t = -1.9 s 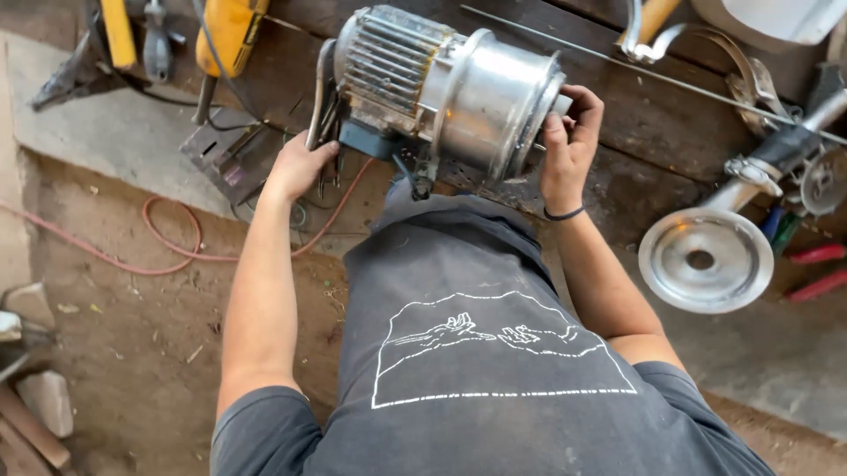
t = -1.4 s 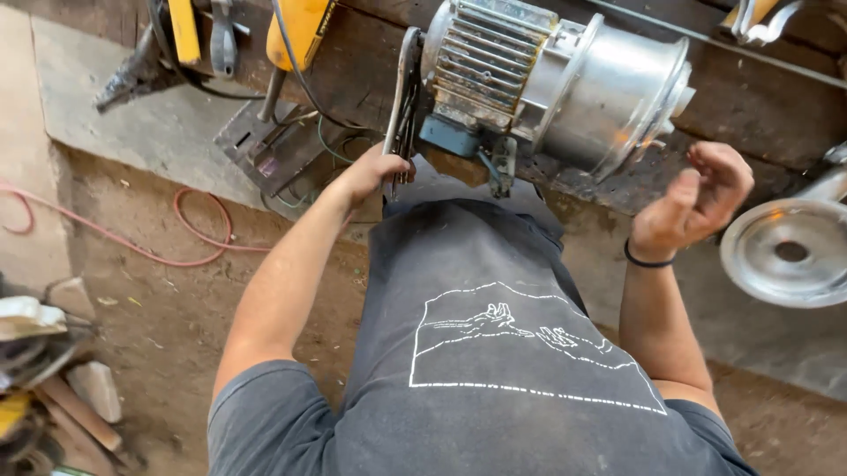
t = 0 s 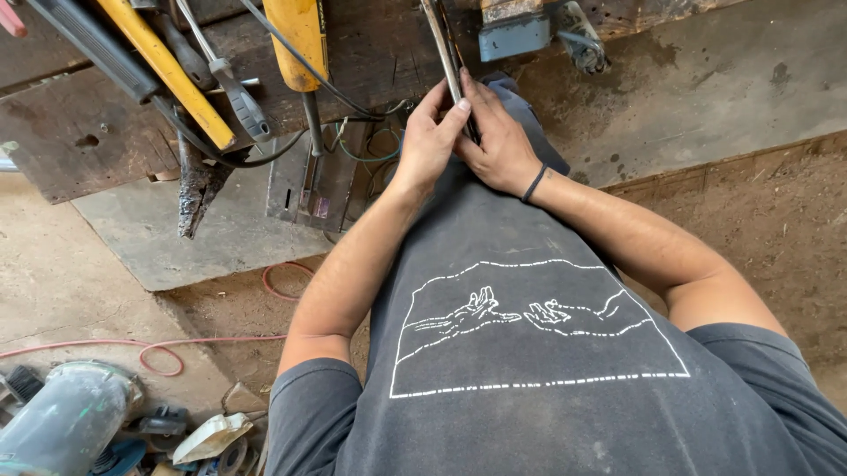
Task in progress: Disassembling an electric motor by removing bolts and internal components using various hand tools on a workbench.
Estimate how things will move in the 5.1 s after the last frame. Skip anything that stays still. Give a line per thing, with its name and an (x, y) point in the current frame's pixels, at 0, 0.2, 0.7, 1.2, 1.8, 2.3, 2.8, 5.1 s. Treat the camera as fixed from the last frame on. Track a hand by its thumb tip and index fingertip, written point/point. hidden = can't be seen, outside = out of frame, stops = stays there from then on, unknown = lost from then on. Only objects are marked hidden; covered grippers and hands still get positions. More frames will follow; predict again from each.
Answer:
electric motor with steel pump housing: (519, 24) (519, 24) (519, 24) (519, 24) (519, 24) (519, 24) (519, 24) outside
locking pliers: (447, 56) (433, 59) (441, 79) (445, 79) (440, 94) (455, 79) (448, 57) (431, 55)
left hand: (467, 101)/(462, 73) (452, 96)/(448, 97) (429, 133)/(433, 139) (420, 133)/(431, 161) (417, 121)/(427, 157) (430, 75)/(456, 112) (452, 114)/(479, 105) (468, 91)/(469, 100)
right hand: (452, 128)/(462, 72) (452, 142)/(453, 84) (435, 145)/(426, 129) (436, 144)/(434, 127) (435, 144)/(431, 127) (446, 115)/(447, 110) (440, 97)/(451, 50) outside

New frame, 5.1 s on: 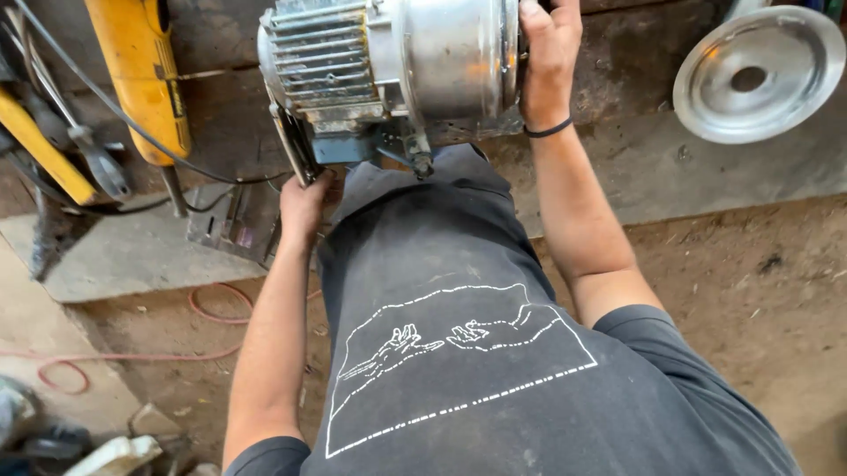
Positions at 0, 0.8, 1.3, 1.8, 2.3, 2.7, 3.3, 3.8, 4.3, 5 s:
locking pliers: (294, 143) (283, 160) stops
left hand: (328, 176)/(333, 182) (324, 178)/(318, 192) (325, 178)/(328, 185) (329, 171)/(334, 179) stops
right hand: (530, 5)/outside (533, 83)/(525, 25) (547, 19)/(528, 11) (527, 83)/(524, 64) (546, 92)/(535, 48) (540, 44)/(528, 7) (546, 40)/outside (537, 67)/(532, 35) (545, 75)/(532, 50) (557, 33)/outside

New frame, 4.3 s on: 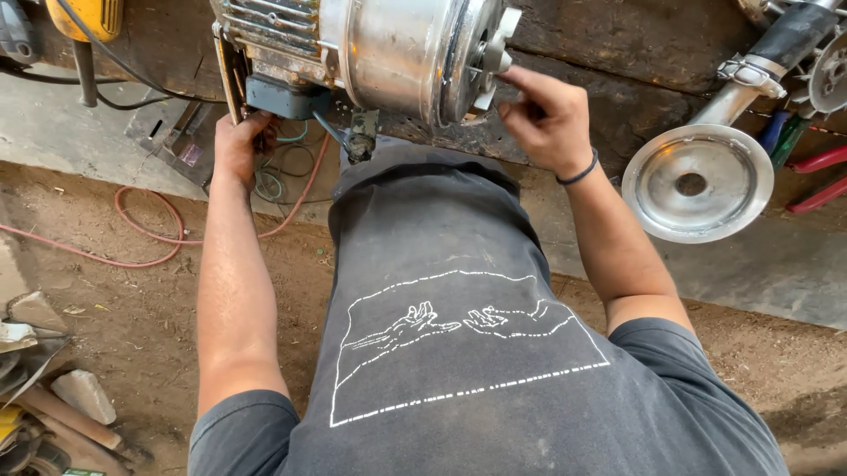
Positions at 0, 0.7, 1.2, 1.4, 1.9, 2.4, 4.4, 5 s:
locking pliers: (232, 79) (228, 81) (230, 78) (231, 77) (232, 79) (231, 80) (210, 95) hidden
left hand: (269, 114)/(270, 120) (267, 117)/(269, 121) (267, 116)/(265, 121) (269, 117)/(266, 119) (269, 113)/(274, 118) (267, 113)/(273, 117) (264, 122)/(262, 124) (246, 110)/(247, 108)
right hand: (507, 101)/(499, 70) (526, 62)/outside (521, 83)/(517, 18) (491, 158)/(459, 145) (481, 142)/(467, 128) (511, 109)/(501, 88) unknown

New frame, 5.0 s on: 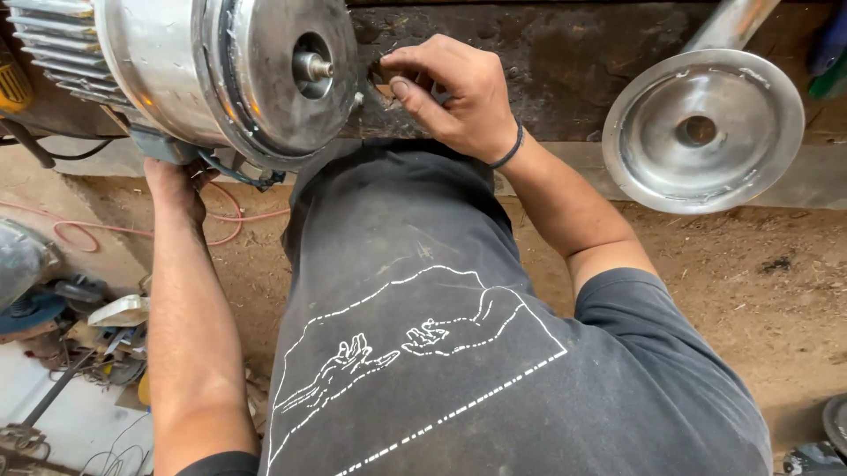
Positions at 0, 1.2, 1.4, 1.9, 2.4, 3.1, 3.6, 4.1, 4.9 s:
electric motor with steel pump housing: (185, 69) (185, 69) (185, 69) (185, 69) (185, 69) (185, 69) (185, 69) (185, 69) (210, 39)
locking pliers: hidden (140, 114) (147, 106) (179, 97) (173, 88) (169, 83) (119, 131) (93, 79) (69, 62)
left hand: (175, 141)/(181, 134) (193, 138)/(199, 147) (198, 141)/(207, 149) (184, 148)/(231, 151) (186, 113)/(242, 132) (175, 129)/(217, 99) (151, 142)/(211, 124) (133, 140)/(94, 99) outside/(69, 5)
right hand: (396, 78)/(388, 63) (308, 102)/(320, 50) (307, 98)/(324, 54) (323, 195)/(338, 190) (173, 178)/(217, 181) (170, 174)/(209, 191) (135, 229)/(168, 240) (228, 197)/(245, 191) (295, 190)/(322, 119)

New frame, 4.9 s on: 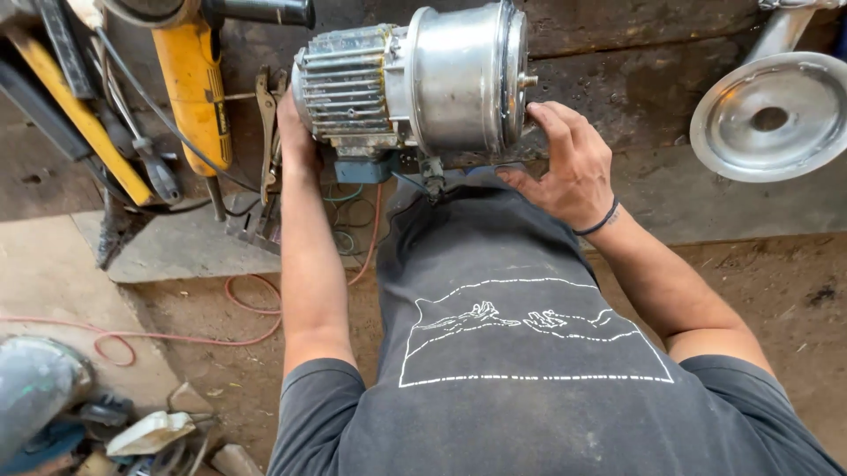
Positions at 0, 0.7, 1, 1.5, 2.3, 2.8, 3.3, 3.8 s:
electric motor with steel pump housing: (408, 86) (399, 110) (378, 117) (431, 126) (554, 136) (605, 135) (599, 133) (647, 123)
left hand: (280, 69)/(304, 77) (269, 88)/(266, 122) (224, 101)/(220, 142) (339, 119)/(301, 154) (520, 136)/(469, 173) (614, 119)/(561, 155) (620, 150)/(552, 157) (626, 133)/(566, 148)
right hand: (502, 170)/(535, 107) (468, 166)/(508, 122) (469, 165)/(490, 124) (527, 142)/(516, 138) (620, 119)/(612, 119) (612, 152)/(606, 148) (663, 162)/(660, 159) outside

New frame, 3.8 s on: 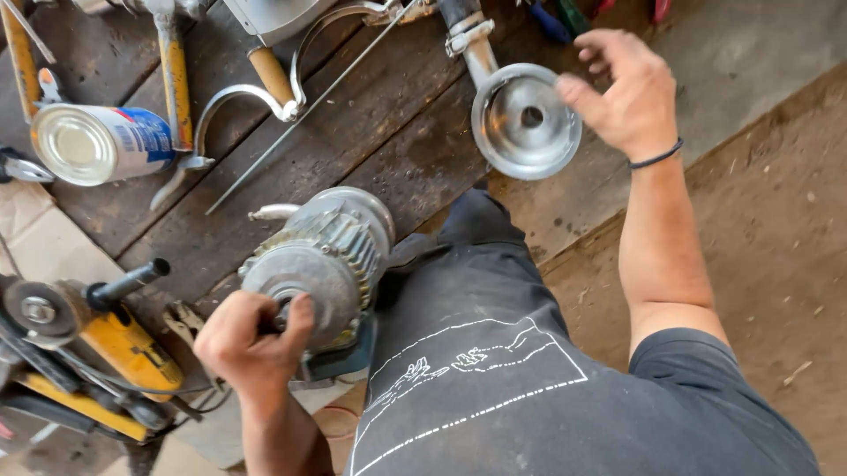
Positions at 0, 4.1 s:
right hand: (566, 80)/(577, 49) (444, 290)/(435, 289)

